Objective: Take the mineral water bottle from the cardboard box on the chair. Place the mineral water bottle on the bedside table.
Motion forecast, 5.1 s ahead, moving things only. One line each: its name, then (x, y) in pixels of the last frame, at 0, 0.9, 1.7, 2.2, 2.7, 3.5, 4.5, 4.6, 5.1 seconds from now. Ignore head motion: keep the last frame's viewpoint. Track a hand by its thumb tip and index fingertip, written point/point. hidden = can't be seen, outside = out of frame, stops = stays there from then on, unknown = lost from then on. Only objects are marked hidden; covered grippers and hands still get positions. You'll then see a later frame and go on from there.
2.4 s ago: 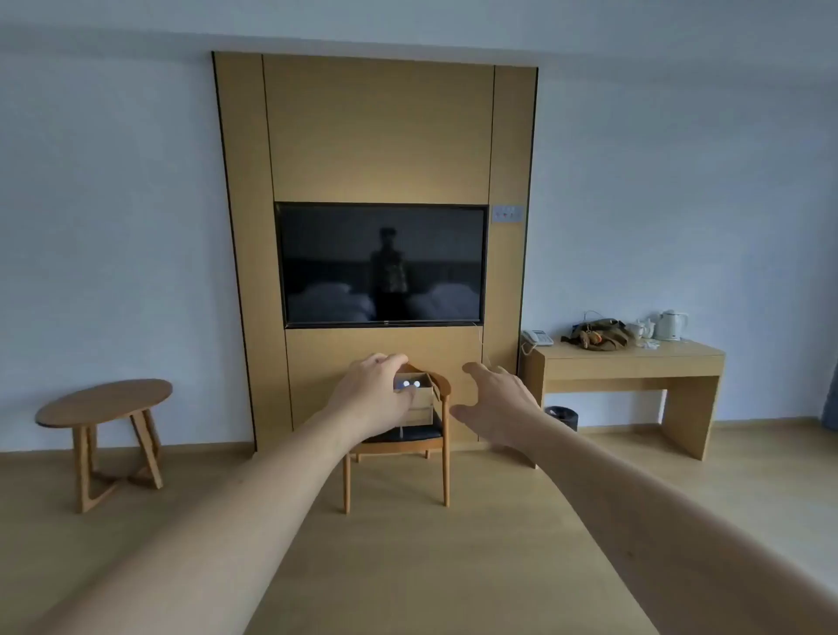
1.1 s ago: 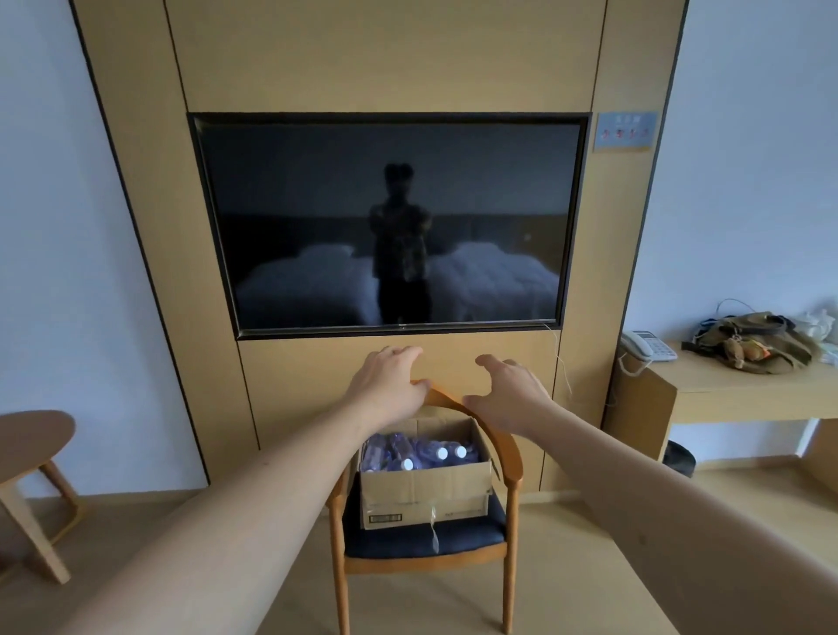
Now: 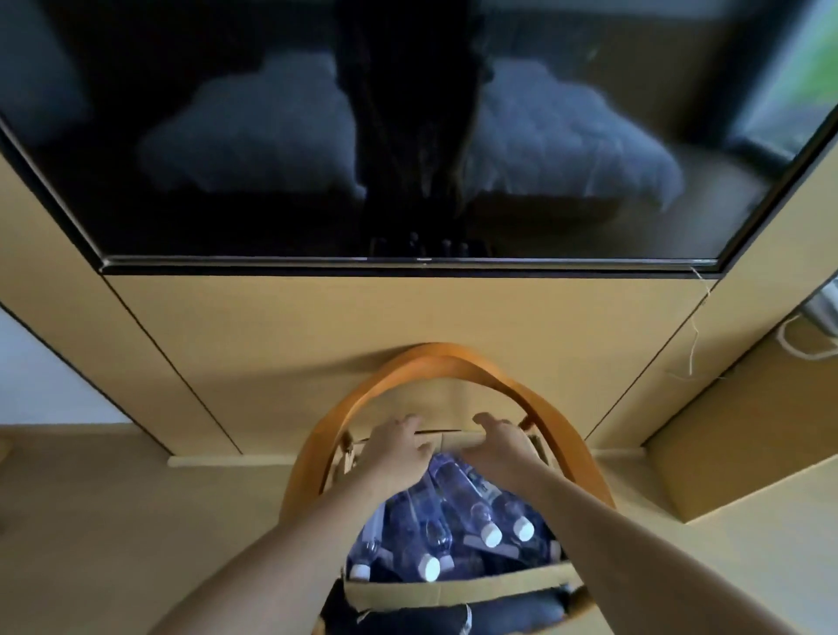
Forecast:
clear water bottle with white cap: (429, 517) (426, 524) (427, 461) (472, 372) (750, 474) hidden hidden hidden hidden
clear water bottle with white cap: (463, 499) (456, 497) (482, 475) (535, 382) outside hidden hidden hidden hidden
left hand: (431, 438)/(420, 416) (435, 477)/(403, 478) (448, 421)/(446, 433) (503, 338)/(498, 349) outside/(833, 465) unknown
right hand: (464, 447)/(472, 416) (446, 504)/(464, 463) (449, 460)/(463, 462) (518, 372)/(533, 372) outside unknown

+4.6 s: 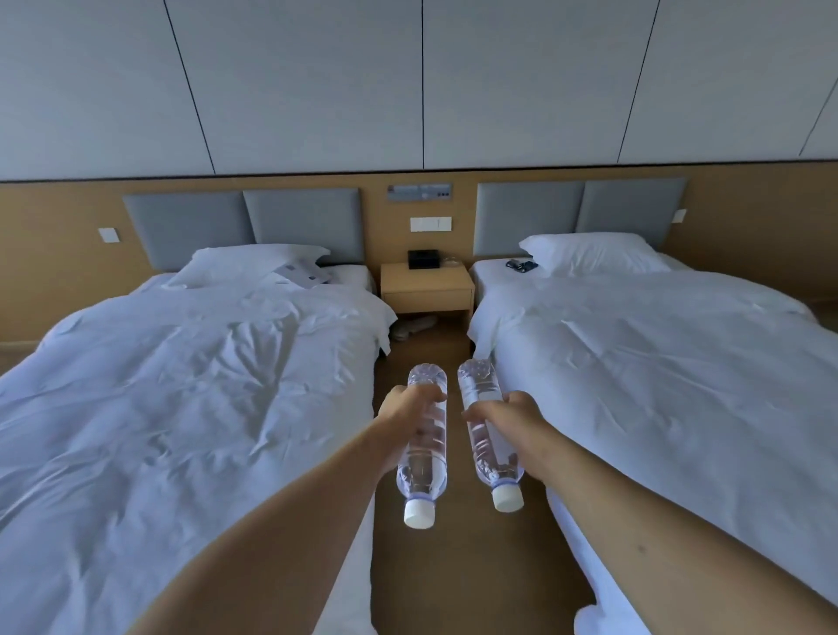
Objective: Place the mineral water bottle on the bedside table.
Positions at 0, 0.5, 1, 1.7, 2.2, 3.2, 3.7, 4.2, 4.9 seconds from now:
clear water bottle with white cap: (423, 445) (445, 307) (422, 253) (420, 227) (422, 215) (413, 229) (414, 244) (414, 241) (414, 235)
clear water bottle with white cap: (490, 435) (489, 301) (452, 247) (443, 220) (441, 213) (429, 228) (427, 242) stops
left hand: (443, 398)/(432, 400) (453, 292)/(442, 298) (432, 249)/(425, 253) (427, 225)/(420, 230) (427, 214)/(421, 220) (417, 232)/(416, 238) (417, 245)/(415, 252) (415, 245)/(415, 249) (415, 242)/(416, 241)
right hand: (463, 410)/(483, 406) (469, 297)/(482, 300) (442, 251)/(453, 254) (435, 224)/(444, 226) (433, 218)/(441, 221) (423, 232)/(427, 237) (422, 244)/(425, 248) stops

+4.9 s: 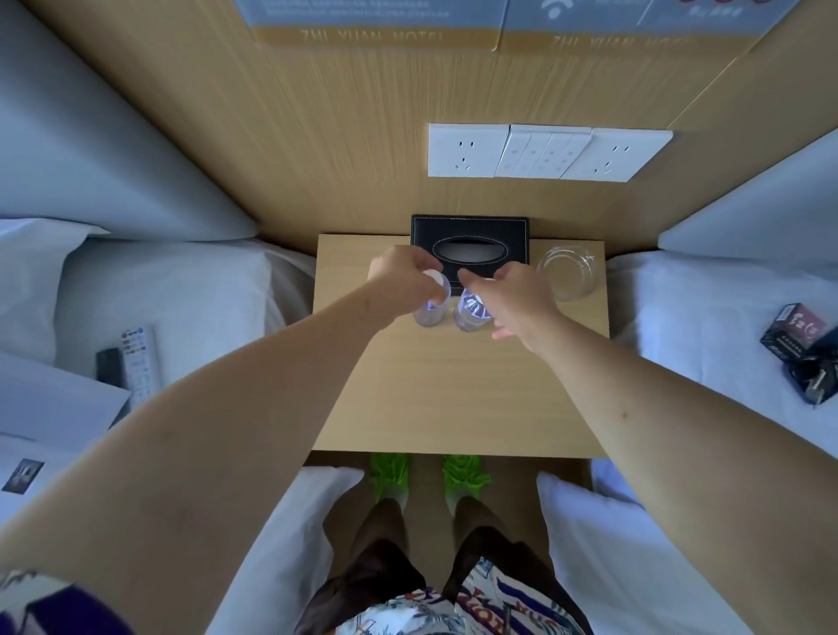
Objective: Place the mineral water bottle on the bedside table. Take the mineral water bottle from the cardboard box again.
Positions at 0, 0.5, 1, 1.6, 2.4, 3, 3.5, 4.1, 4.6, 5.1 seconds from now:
clear water bottle with white cap: (431, 301) (428, 301) (426, 301) (434, 300) (423, 317) hidden hidden hidden hidden hidden
left hand: (434, 299)/(442, 269) (433, 304)/(440, 275) (418, 297)/(443, 281) (434, 299)/(447, 292) (508, 199)/(522, 146) unknown
right hand: (461, 275)/(484, 291) (454, 269)/(491, 298) (457, 287)/(470, 283) (463, 288)/(479, 282) (549, 221)/(577, 171) unknown

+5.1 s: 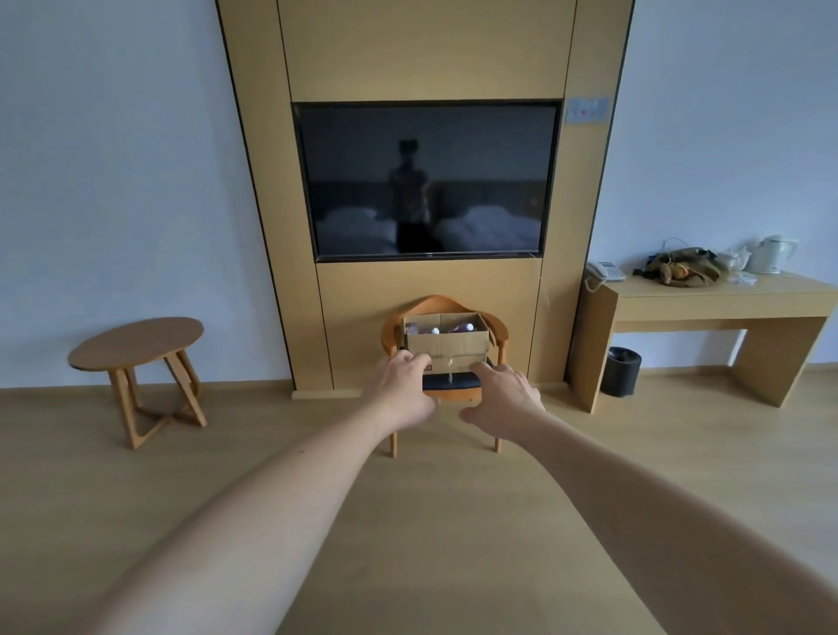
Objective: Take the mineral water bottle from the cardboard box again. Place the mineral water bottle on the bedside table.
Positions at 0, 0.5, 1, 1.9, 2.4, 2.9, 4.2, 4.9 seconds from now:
clear water bottle with white cap: hidden hidden hidden (411, 335) (411, 335) (414, 338) (510, 285) (647, 327)
clear water bottle with white cap: hidden hidden hidden (458, 337) (458, 337) (457, 338) (538, 294) (669, 360)
left hand: (440, 397)/(429, 360) (434, 328)/(430, 313) (428, 300)/(425, 289) (439, 305)/(433, 304) (428, 318)/(424, 319) (421, 334)/(408, 324) (519, 279)/(522, 273) (647, 321)/(682, 313)
right hand: (459, 413)/(469, 372) (444, 338)/(453, 318) (437, 310)/(446, 299) (451, 309)/(455, 307) (447, 317)/(452, 318) (450, 334)/(455, 327) (527, 285)/(540, 281) (652, 335)/(676, 343)

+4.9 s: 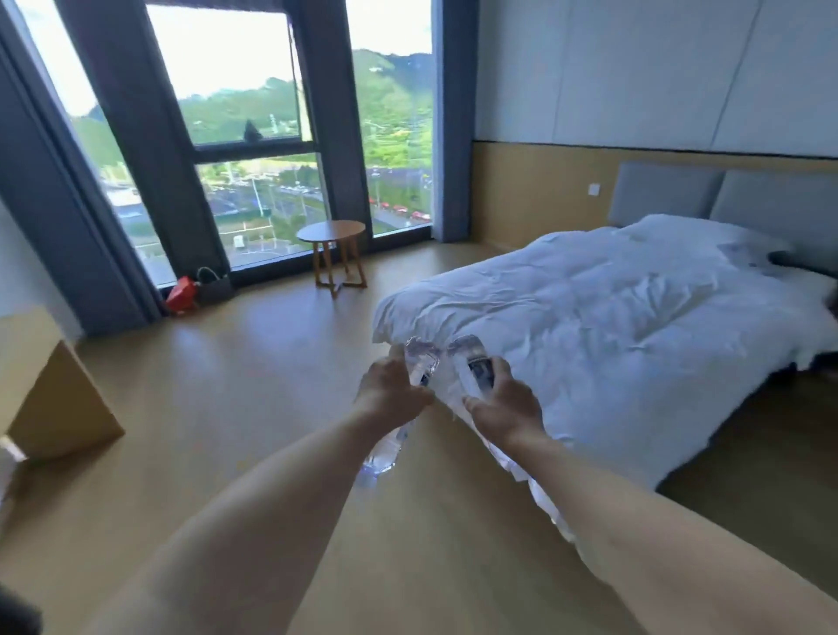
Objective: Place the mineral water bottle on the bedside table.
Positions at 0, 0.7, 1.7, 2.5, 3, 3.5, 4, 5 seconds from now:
clear water bottle with white cap: (399, 408) (690, 329) outside outside outside outside outside outside
clear water bottle with white cap: (483, 393) (798, 343) outside outside outside outside outside outside
left hand: (427, 396)/(411, 354) (727, 327)/(721, 299) outside outside outside outside outside outside
right hand: (465, 394)/(487, 371) (778, 324)/(826, 317) outside outside outside outside outside outside

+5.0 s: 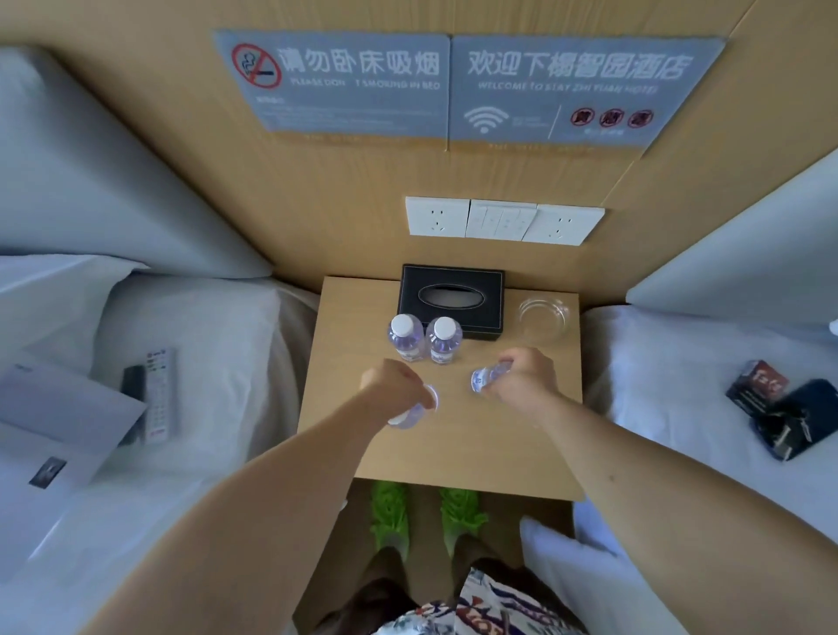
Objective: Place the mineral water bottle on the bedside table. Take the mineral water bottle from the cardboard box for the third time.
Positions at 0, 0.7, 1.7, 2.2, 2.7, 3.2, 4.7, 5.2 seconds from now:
clear water bottle with white cap: (411, 406) (411, 377) (417, 377) (423, 374) (423, 373) (411, 387) hidden hidden
clear water bottle with white cap: (492, 378) (471, 339) (471, 345) (472, 346) (474, 347) (471, 359) hidden hidden
left hand: (431, 399)/(421, 389) (426, 387)/(428, 364) (411, 357)/(425, 346) (427, 360)/(425, 354) (419, 360)/(421, 353) (423, 272)/(425, 246) unknown
right hand: (486, 388)/(498, 359) (473, 341)/(478, 323) (474, 343)/(476, 336) (482, 345)/(484, 310) (483, 346)/(482, 314) (492, 284)/(500, 237) unknown

